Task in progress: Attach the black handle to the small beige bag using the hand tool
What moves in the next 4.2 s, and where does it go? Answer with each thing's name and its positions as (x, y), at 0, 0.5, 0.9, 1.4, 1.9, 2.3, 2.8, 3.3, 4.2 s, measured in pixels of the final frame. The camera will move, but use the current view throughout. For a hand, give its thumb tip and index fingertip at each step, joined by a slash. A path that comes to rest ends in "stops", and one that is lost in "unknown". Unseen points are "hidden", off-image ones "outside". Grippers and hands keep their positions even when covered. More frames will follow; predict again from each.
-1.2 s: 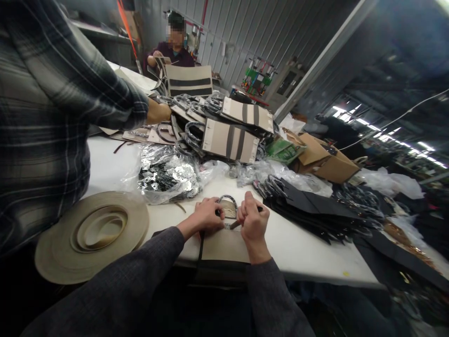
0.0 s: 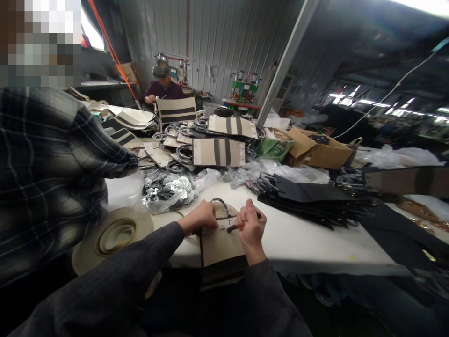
dark metal hand tool: (240, 225) (242, 225) (241, 226) (241, 224) (238, 225) (238, 224) (237, 223) (236, 221) (231, 219)
right hand: (250, 201)/(248, 222) (253, 202)/(251, 223) (253, 201)/(251, 223) (253, 200)/(252, 221) (246, 200)/(247, 221) (246, 199)/(246, 220) (246, 200)/(247, 221) (248, 198)/(248, 220) (235, 200)/(239, 219)

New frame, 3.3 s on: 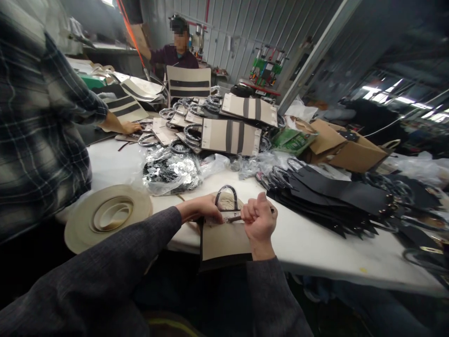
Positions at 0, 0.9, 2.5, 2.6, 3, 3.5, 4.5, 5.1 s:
dark metal hand tool: (244, 216) (239, 214) (243, 216) (241, 216) (241, 217) (238, 220) (233, 217) (237, 212)
right hand: (263, 193)/(259, 217) (247, 192)/(247, 214) (252, 191)/(251, 212) (251, 192)/(251, 214) (253, 191)/(251, 213) (251, 189)/(249, 212) (254, 190)/(251, 216) (246, 173)/(251, 198)

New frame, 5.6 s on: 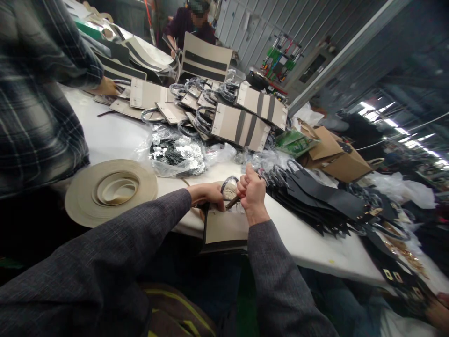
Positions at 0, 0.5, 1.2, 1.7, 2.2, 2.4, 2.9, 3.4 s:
dark metal hand tool: (239, 197) (240, 205) (258, 212) (255, 210) (241, 196) (249, 201) (252, 207) (257, 199)
left hand: (225, 212)/(227, 202) (225, 212)/(226, 201) (226, 214)/(226, 203) (223, 216)/(226, 210) stops
right hand: (251, 160)/(253, 184) (255, 183)/(249, 206) (276, 189)/(265, 210) (266, 183)/(259, 206) (237, 157)/(242, 178) (259, 166)/(259, 188) (266, 187)/(260, 210) (275, 169)/(269, 193)

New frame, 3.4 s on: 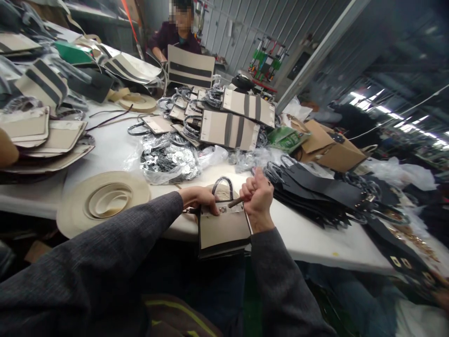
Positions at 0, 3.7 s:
dark metal hand tool: (242, 198) (276, 207)
right hand: (259, 167)/(258, 191) (241, 209)/(238, 196)

